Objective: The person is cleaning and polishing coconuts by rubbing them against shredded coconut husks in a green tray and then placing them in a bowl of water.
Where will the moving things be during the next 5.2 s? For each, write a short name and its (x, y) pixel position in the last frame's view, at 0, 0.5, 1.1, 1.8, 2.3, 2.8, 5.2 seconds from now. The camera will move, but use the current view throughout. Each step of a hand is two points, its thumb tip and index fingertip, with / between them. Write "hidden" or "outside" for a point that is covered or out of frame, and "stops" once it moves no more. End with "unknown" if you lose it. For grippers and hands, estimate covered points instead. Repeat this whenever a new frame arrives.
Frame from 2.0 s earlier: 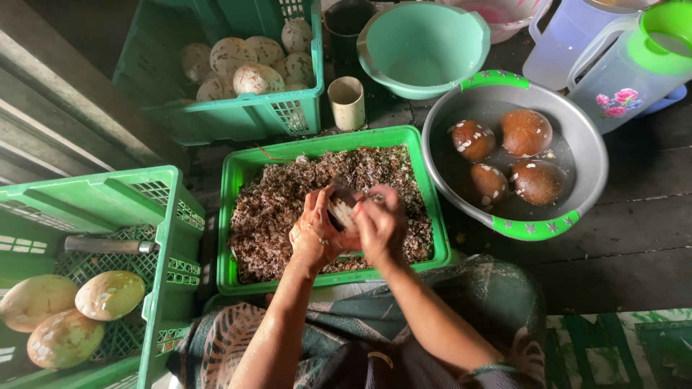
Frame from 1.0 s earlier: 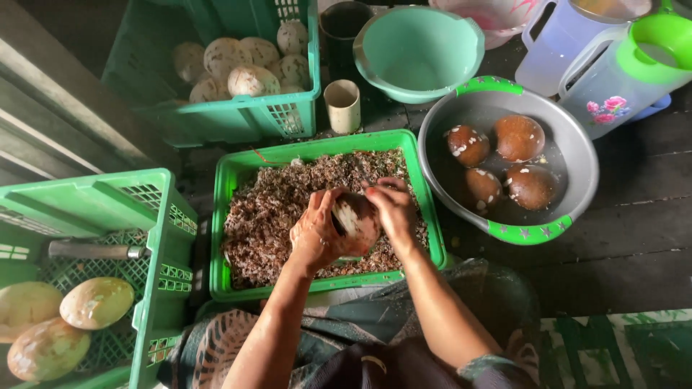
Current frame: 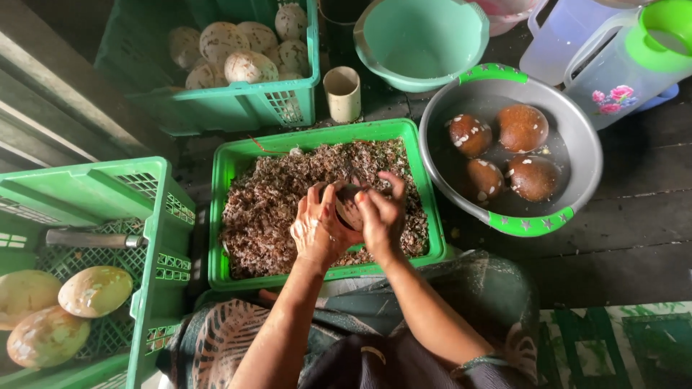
partly peeled coconut: (348, 211) (350, 213) (357, 209) (346, 213) (345, 212) (356, 207) (369, 203)
small dark peeling knife: (362, 186) (362, 184) (373, 174) (348, 182) (344, 181) (373, 170) (448, 230)
left hand: (369, 235)/(343, 183) (367, 241)/(347, 189) (372, 237)/(350, 185) (365, 234)/(349, 190) (364, 224)/(342, 184) (375, 237)/(351, 185) (383, 229)/(362, 179)
right hand: (358, 195)/(354, 193) (357, 193)/(355, 197) (370, 181)/(365, 185) (345, 196)/(340, 181) (349, 194)/(346, 196) (371, 177)/(373, 179) outside

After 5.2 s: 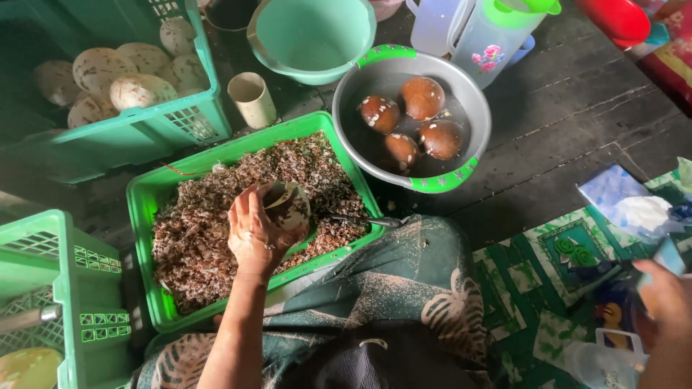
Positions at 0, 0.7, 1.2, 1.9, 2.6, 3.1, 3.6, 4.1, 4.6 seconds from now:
partly peeled coconut: (283, 210) (282, 206) (282, 206) (269, 206) (275, 206) (277, 206) (278, 206) (280, 210) (271, 211)
small dark peeling knife: (362, 220) (362, 220) (362, 220) (334, 204) (331, 202) (310, 187) (292, 168) (291, 190) (284, 175)
smartphone: (662, 266) (469, 205) (463, 207) stops
left hand: (306, 232)/(269, 188) (310, 224)/(264, 184) (307, 226)/(264, 184) (298, 226)/(252, 184) (298, 227)/(254, 183) (302, 223)/(258, 180) (307, 223)/(257, 184) (310, 227)/(275, 181) (298, 229)/(260, 189)
right hand: (646, 290)/(636, 261) (455, 206)/(494, 184) (480, 140)/(488, 122) (336, 212)/(330, 208) (335, 212)/(330, 204) (311, 195)/(315, 196) (289, 179)/(282, 177) (291, 198)/(281, 191) (278, 185)/(270, 172)

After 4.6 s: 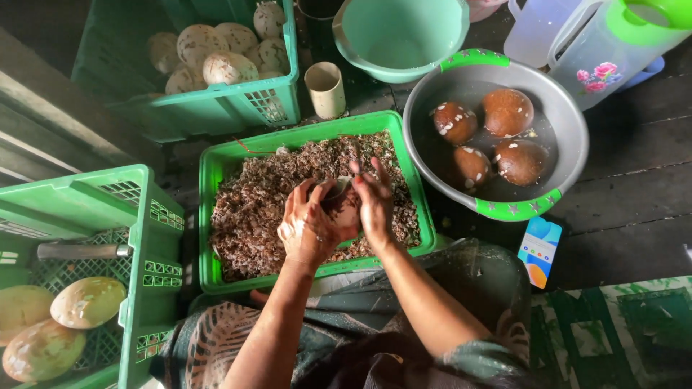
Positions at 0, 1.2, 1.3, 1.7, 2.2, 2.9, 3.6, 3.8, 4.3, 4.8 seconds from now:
small dark peeling knife: (359, 175) (363, 181) (368, 173) (341, 188) (354, 176) (332, 173) (366, 166) (347, 182) (380, 165) (384, 168)
left hand: (359, 230)/(333, 183) (357, 219)/(333, 181) (361, 227)/(333, 180) (355, 220)/(334, 182) (357, 238)/(331, 180) (361, 240)/(331, 187) (364, 226)/(330, 170) (353, 225)/(333, 178) (363, 238)/(346, 181) (342, 249)/(323, 175)
right hand: (351, 183)/(347, 169) (355, 196)/(346, 190) (360, 190)/(349, 183) (346, 194)/(341, 184) (345, 180)/(344, 175) (341, 186)/(338, 178) (362, 180)/(354, 177) (349, 192)/(344, 182) (377, 169)/(370, 164) (383, 172)/(377, 167)

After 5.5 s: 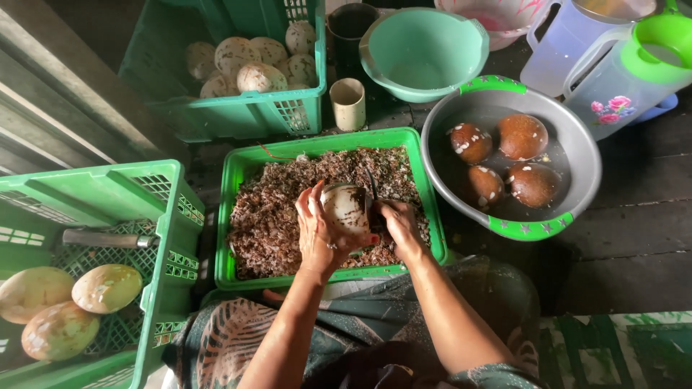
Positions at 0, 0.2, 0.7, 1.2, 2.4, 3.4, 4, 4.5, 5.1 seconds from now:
small dark peeling knife: (374, 193) (367, 206) (369, 186) (341, 202) (353, 180) (375, 180) (370, 182) (382, 182) (368, 186)
left hand: (373, 245)/(332, 185) (365, 253)/(341, 183) (362, 247)/(343, 184) (352, 229)/(345, 190) (357, 248)/(344, 188) (355, 244)/(343, 180) (363, 240)/(304, 190) (374, 239)/(350, 172) (366, 234)/(351, 177)
right hand: (379, 205)/(375, 209) (372, 213)/(371, 223) (366, 197)/(360, 195) (348, 206)/(347, 198) (355, 192)/(355, 189) (372, 189)/(365, 181) (366, 201)/(360, 193) (378, 186)/(373, 179) (361, 194)/(357, 189)

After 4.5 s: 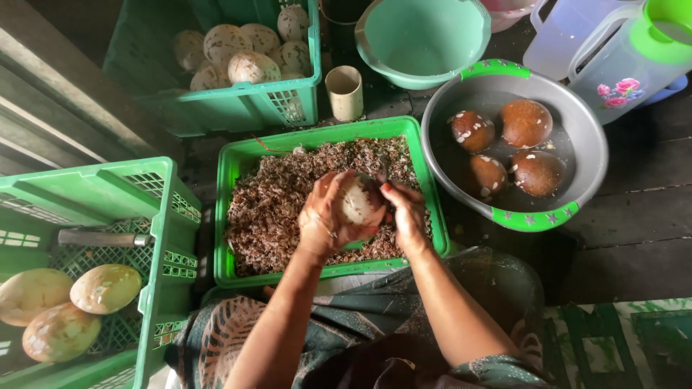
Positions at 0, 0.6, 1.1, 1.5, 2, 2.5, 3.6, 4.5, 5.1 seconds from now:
small dark peeling knife: (385, 177) (370, 182) (347, 190) (372, 183) (343, 188) (391, 167) (350, 188) (376, 171) (360, 190)
left hand: (377, 235)/(352, 168) (370, 230)/(353, 172) (379, 234)/(349, 175) (374, 234)/(350, 177) (374, 230)/(353, 176) (367, 214)/(365, 170) (374, 223)/(358, 176) (369, 238)/(346, 171) (372, 228)/(350, 177)
right hand: (381, 181)/(376, 175) (363, 190)/(360, 185) (361, 197)/(358, 207) (369, 190)/(364, 198) (357, 198)/(355, 186) (382, 174)/(381, 172) (352, 198)/(350, 191) (371, 178)/(368, 172) (358, 199)/(353, 193)

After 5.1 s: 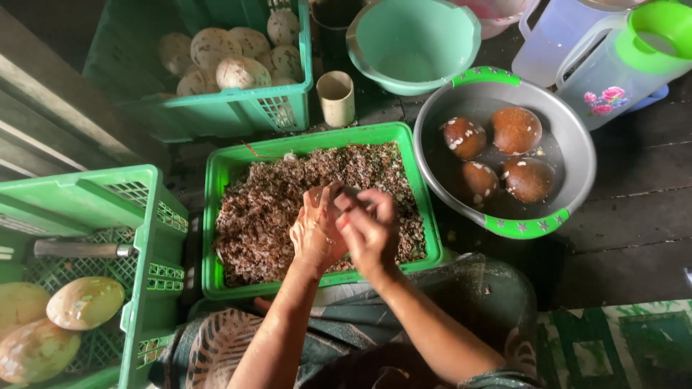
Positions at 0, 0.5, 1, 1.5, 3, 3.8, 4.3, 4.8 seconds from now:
partly peeled coconut: (339, 219) (350, 220) (343, 214) (362, 220) (353, 218) (353, 214) (356, 215) (344, 217)
small dark peeling knife: (353, 199) (365, 177) (328, 196) (386, 178) (368, 186) (372, 187) (373, 175) (336, 188)
left hand: (365, 236)/(342, 186) (371, 248)/(343, 187) (367, 243)/(344, 191) (381, 256)/(335, 188) (374, 241)/(338, 190) (372, 242)/(343, 187) (376, 240)/(343, 184) (366, 235)/(344, 193)
right hand: (351, 208)/(346, 202) (358, 189)/(353, 190) (342, 203)/(340, 193) (381, 183)/(377, 180) (362, 190)/(357, 190) (370, 185)/(366, 179) (369, 181)/(365, 178) (345, 200)/(344, 186)

